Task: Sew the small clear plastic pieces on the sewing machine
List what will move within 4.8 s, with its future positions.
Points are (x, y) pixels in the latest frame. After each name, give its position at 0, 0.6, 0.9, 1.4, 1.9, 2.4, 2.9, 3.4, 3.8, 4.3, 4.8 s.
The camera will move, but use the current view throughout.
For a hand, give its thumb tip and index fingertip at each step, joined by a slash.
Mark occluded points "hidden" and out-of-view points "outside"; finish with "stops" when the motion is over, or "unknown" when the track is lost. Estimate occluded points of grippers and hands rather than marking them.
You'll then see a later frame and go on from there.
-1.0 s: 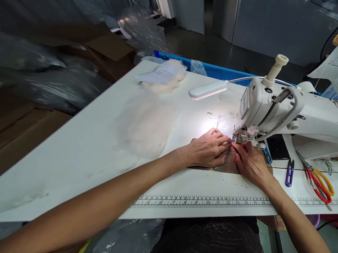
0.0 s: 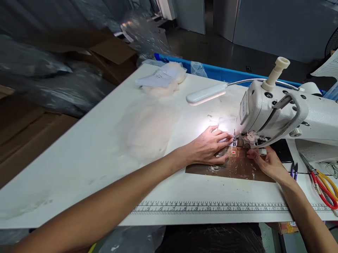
small clear plastic piece: (226, 137) (225, 133) (225, 131) (216, 132) (216, 132) (216, 132) (216, 132) (216, 132) (216, 132) hidden hidden
small clear plastic piece: hidden hidden hidden hidden (148, 137) (149, 137) (204, 162) (216, 166) (224, 177) (228, 165) (233, 167)
left hand: (228, 155)/(232, 143) (226, 140)/(226, 128) (223, 131)/(224, 130) (173, 120)/(174, 104) (146, 139)/(145, 134) (145, 133)/(143, 141) (202, 170)/(202, 173) (192, 160)/(196, 150) (177, 129)/(186, 119) (223, 159)/(223, 160) (230, 164)/(232, 164)

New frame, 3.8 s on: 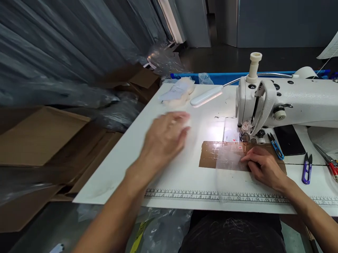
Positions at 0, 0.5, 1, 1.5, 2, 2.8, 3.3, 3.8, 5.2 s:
small clear plastic piece: (230, 169) (235, 158) (237, 158) (238, 173) (236, 168) (231, 164) (228, 160) (225, 157) (233, 148)
left hand: (185, 128)/(192, 120) (229, 153)/(230, 154) (233, 155)/(237, 156) (233, 167)/(236, 172) (240, 168)/(238, 161) (230, 159)/(229, 149) (224, 153)/(226, 151) (217, 144)/(219, 142) (239, 163)/(238, 141)
right hand: (250, 160)/(240, 164) (250, 158)/(241, 156) (244, 162)/(245, 162) (244, 165)/(236, 153) (239, 170)/(233, 159) (244, 170)/(231, 159) (243, 172)/(231, 170) (242, 163)/(233, 161) (243, 152)/(243, 150)

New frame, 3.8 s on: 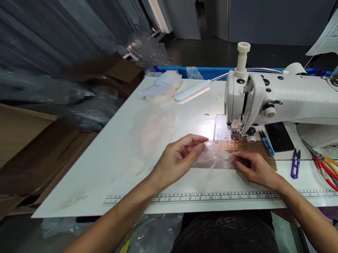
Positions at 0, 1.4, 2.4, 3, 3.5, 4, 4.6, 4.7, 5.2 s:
small clear plastic piece: (215, 156) (224, 146) (223, 146) (225, 149) stops
left hand: (206, 144)/(209, 141) (230, 161)/(229, 139) (225, 150)/(223, 153) (225, 154)/(225, 156) (225, 152)/(225, 155) (225, 153)/(226, 155) (226, 152)/(224, 155) (226, 152)/(224, 155) (227, 155)/(226, 156)
right hand: (233, 162)/(224, 160) (234, 151)/(235, 148) (240, 144)/(236, 143) (237, 153)/(229, 147) (239, 154)/(227, 148) (238, 154)/(228, 148) (241, 151)/(231, 146) (242, 150)/(232, 146) (239, 158)/(228, 156)

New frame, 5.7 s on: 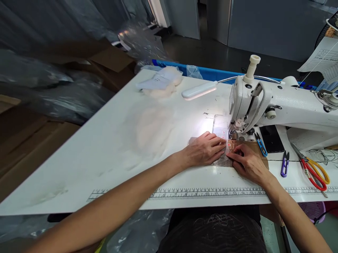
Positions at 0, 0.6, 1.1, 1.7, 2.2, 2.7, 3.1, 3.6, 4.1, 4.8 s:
small clear plastic piece: (223, 150) (223, 150) (222, 140) (223, 142) stops
left hand: (224, 150)/(225, 147) (225, 153)/(226, 145) (224, 143)/(226, 139) (223, 144)/(227, 140) (224, 145)/(227, 140) (224, 145)/(227, 139) (224, 145)/(227, 139) (224, 148)/(225, 148) (223, 149)/(226, 151) (226, 144)/(227, 146)
right hand: (234, 159)/(226, 155) (233, 158)/(226, 154) (233, 153)/(226, 148) (234, 155)/(225, 148) (234, 154)/(225, 147) (234, 153)/(226, 147) (233, 152)/(226, 146) (235, 151)/(227, 145) (236, 148)/(228, 144) (238, 146)/(230, 141)

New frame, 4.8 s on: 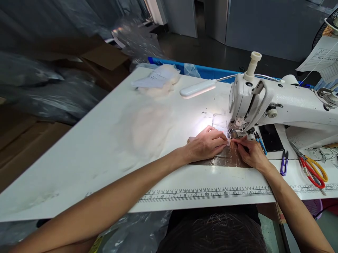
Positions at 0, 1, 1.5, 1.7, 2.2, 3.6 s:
small clear plastic piece: (224, 142) (222, 144) (223, 144) (222, 143) (222, 140) (219, 131)
left hand: (226, 144)/(226, 146) (220, 150)/(226, 151) (221, 151)/(225, 151) (220, 151)/(224, 153) (221, 151)/(223, 151) (222, 144)/(224, 140)
right hand: (237, 145)/(230, 140) (234, 149)/(226, 142) (234, 148)/(226, 142) (234, 149)/(226, 143) (235, 150)/(227, 144) (239, 135)/(235, 144)

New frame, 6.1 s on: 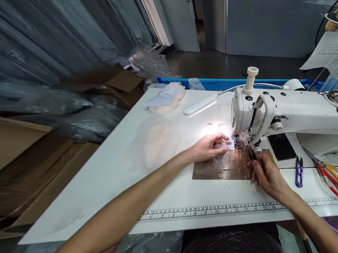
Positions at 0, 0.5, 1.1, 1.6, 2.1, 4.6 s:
blue thread snips: (254, 158) (238, 150) (238, 148) hidden hidden (262, 161)
small clear plastic piece: (223, 153) (223, 154) (222, 156) (215, 143) (209, 137) hidden
left hand: (228, 149)/(226, 145) (231, 147)/(227, 139) (229, 146)/(227, 138) (214, 144)/(221, 133) (210, 136)/(213, 128) (212, 162)/(211, 167)
right hand: (253, 161)/(252, 163) (236, 148)/(238, 153) (235, 144)/(235, 153) (266, 156)/(266, 158) (265, 156)/(264, 157) (266, 203)/(256, 197)

